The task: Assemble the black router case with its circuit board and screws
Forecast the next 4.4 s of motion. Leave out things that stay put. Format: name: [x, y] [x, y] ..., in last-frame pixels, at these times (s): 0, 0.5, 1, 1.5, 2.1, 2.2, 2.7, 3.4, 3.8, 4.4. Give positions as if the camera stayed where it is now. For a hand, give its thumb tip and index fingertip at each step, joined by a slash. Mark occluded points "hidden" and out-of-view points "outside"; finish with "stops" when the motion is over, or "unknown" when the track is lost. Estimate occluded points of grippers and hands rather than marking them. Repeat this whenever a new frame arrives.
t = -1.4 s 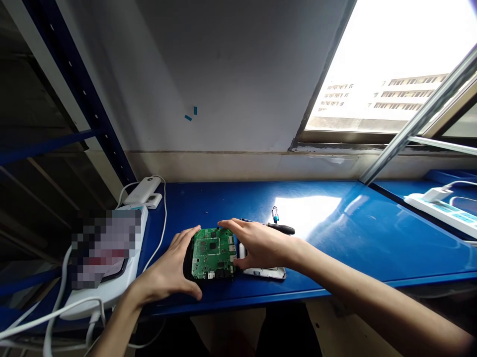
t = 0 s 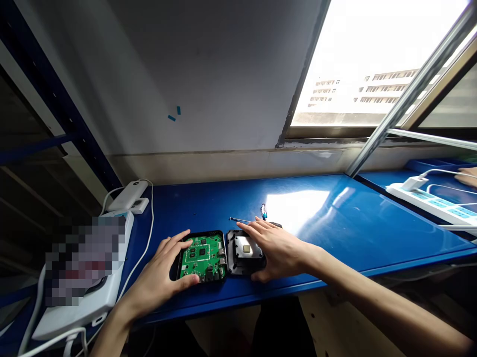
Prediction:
green circuit board: [203, 258] [205, 257] [197, 263] [187, 270] [187, 270] [187, 270] [187, 270] hidden hidden hidden
black router cover with white label: [247, 252] [238, 258] [225, 266] [218, 264] [222, 263] [222, 263] [210, 271] [206, 257] [202, 256] [202, 254]
left hand: [197, 274]/[194, 243] [222, 292]/[208, 225] [216, 292]/[211, 225] [207, 292]/[202, 229] [226, 278]/[222, 229] [225, 276]/[223, 230] [219, 301]/[180, 227] [195, 282]/[178, 229] [190, 279]/[184, 232] [189, 280]/[187, 232]
right hand: [257, 282]/[237, 224] [249, 292]/[224, 221] [234, 301]/[213, 228] [246, 292]/[223, 225] [232, 294]/[206, 231] [231, 293]/[205, 232] [230, 315]/[221, 213] [231, 289]/[220, 210] [223, 287]/[213, 220] [220, 287]/[213, 220]

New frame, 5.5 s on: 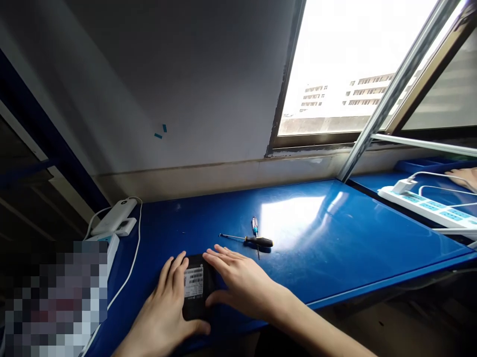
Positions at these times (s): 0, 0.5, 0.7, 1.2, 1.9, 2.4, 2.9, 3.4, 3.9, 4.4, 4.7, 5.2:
black router cover with white label: [194, 286] [199, 291] [199, 292] [199, 295] [200, 294] [199, 295] [200, 295] [200, 296] [200, 294] [197, 296] stops
black and yellow screwdriver: [249, 241] [252, 240] [250, 240] [251, 248] [248, 266] [247, 264] [246, 261] [247, 263] [245, 263] [250, 274] [254, 296] [254, 302]
right hand: [209, 299]/[206, 252] [265, 246]/[263, 235] [264, 243]/[263, 242] [266, 254]/[265, 250] [266, 263]/[268, 273] [264, 255]/[277, 273] [262, 252]/[272, 269] [264, 261]/[268, 269] [263, 262]/[266, 267] [270, 270]/[271, 278] [275, 287]/[274, 297] [276, 294]/[275, 300]

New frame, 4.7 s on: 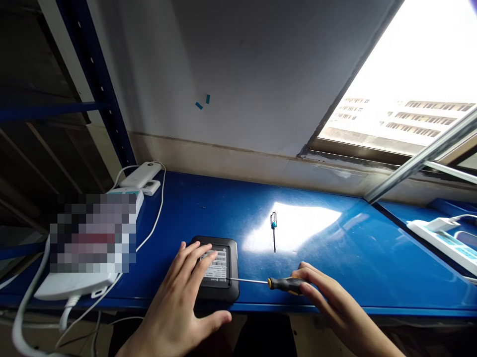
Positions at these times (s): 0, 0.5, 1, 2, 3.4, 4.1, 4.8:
black router cover with white label: [214, 267] [214, 267] [212, 267] [216, 264] [214, 264] [213, 264] [226, 255]
black and yellow screwdriver: [271, 284] [269, 289] [280, 273] [222, 197] [233, 246] [266, 240] [264, 226]
left hand: [220, 304]/[217, 254] [221, 303]/[218, 257] [206, 301]/[200, 239] [210, 295]/[201, 235] [201, 291]/[192, 234] [203, 292]/[194, 236] [219, 282]/[211, 229]
right hand: [297, 283]/[290, 291] [295, 289]/[288, 294] [308, 280]/[299, 275] [235, 189]/[235, 191] [253, 229]/[247, 228] [289, 232]/[281, 226] [257, 205]/[261, 205]

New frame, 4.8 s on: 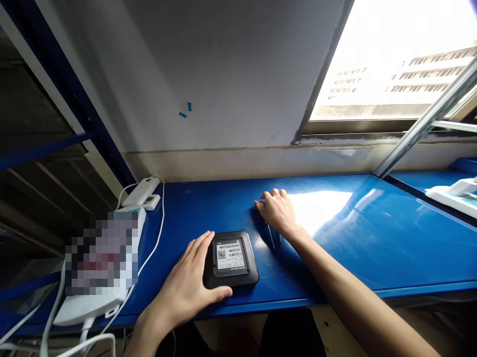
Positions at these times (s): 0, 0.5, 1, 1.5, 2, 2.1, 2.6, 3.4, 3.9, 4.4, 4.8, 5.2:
black router cover with white label: [230, 258] [236, 250] stops
black and yellow screwdriver: [267, 222] [264, 222] [264, 222] [264, 222] [266, 223] [264, 221] [260, 202] [263, 202] stops
left hand: [226, 286]/[212, 234] [236, 276]/[223, 225] [235, 273]/[222, 225] [233, 273]/[224, 225] [232, 272]/[221, 227] [232, 273]/[219, 227] [230, 272]/[215, 226] [228, 271]/[219, 226] stops
right hand: [257, 202]/[262, 201] [270, 203]/[276, 203] [272, 205]/[276, 205] [269, 198]/[275, 201] [257, 207]/[259, 204] [258, 202]/[257, 200] [268, 185]/[268, 181] [275, 186]/[271, 178] [273, 186]/[274, 176] [271, 187]/[272, 178] [275, 188]/[273, 175] [278, 186]/[272, 177]

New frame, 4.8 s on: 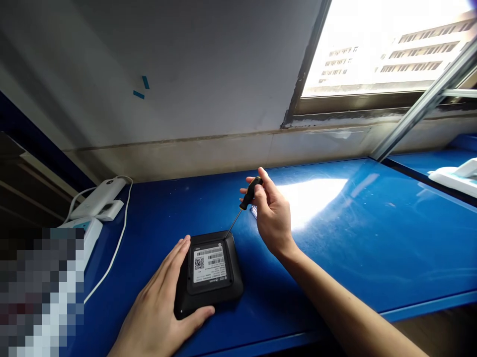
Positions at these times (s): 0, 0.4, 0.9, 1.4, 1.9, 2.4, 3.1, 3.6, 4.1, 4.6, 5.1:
black router cover with white label: [210, 268] [209, 268] [210, 267] [210, 266] [210, 265] [209, 265] [209, 259] stops
black and yellow screwdriver: [244, 205] [245, 207] [245, 205] [247, 205] [246, 204] [245, 205] [234, 222] [234, 225] [237, 226] stops
left hand: [200, 294]/[188, 242] [200, 292]/[188, 241] [199, 294]/[187, 240] [200, 292]/[188, 239] [202, 291]/[189, 240] [204, 292]/[190, 240] [201, 285]/[186, 239] [202, 284]/[187, 245] [202, 285]/[185, 250] [202, 285]/[186, 253] [206, 288]/[187, 254]
right hand: [257, 185]/[256, 168] [260, 182]/[254, 170] [253, 187]/[258, 165] [249, 188]/[261, 165] [251, 186]/[261, 168] [248, 188]/[257, 167] [228, 202]/[231, 181] [234, 197]/[231, 182] [241, 192]/[232, 182] [242, 190]/[235, 178] [234, 193]/[235, 182]

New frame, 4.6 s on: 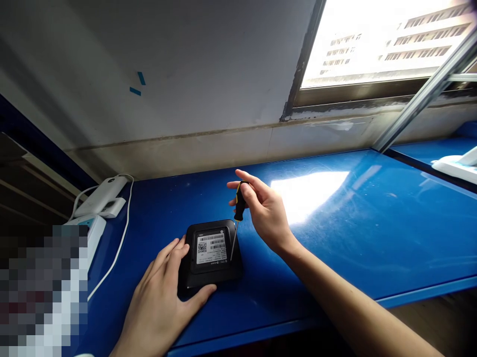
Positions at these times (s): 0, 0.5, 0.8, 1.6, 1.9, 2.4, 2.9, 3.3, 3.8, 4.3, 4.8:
black and yellow screwdriver: [238, 217] [238, 215] [237, 216] [222, 218] [215, 224] [214, 225] [215, 224] stops
right hand: [241, 183]/[234, 172] [234, 186]/[234, 176] [235, 187]/[232, 177] [226, 196]/[231, 180] [216, 210]/[223, 189] [223, 203]/[218, 187] [228, 200]/[220, 185] [227, 199]/[221, 184] [232, 197]/[222, 184] [230, 197]/[223, 182] [221, 202]/[227, 178]

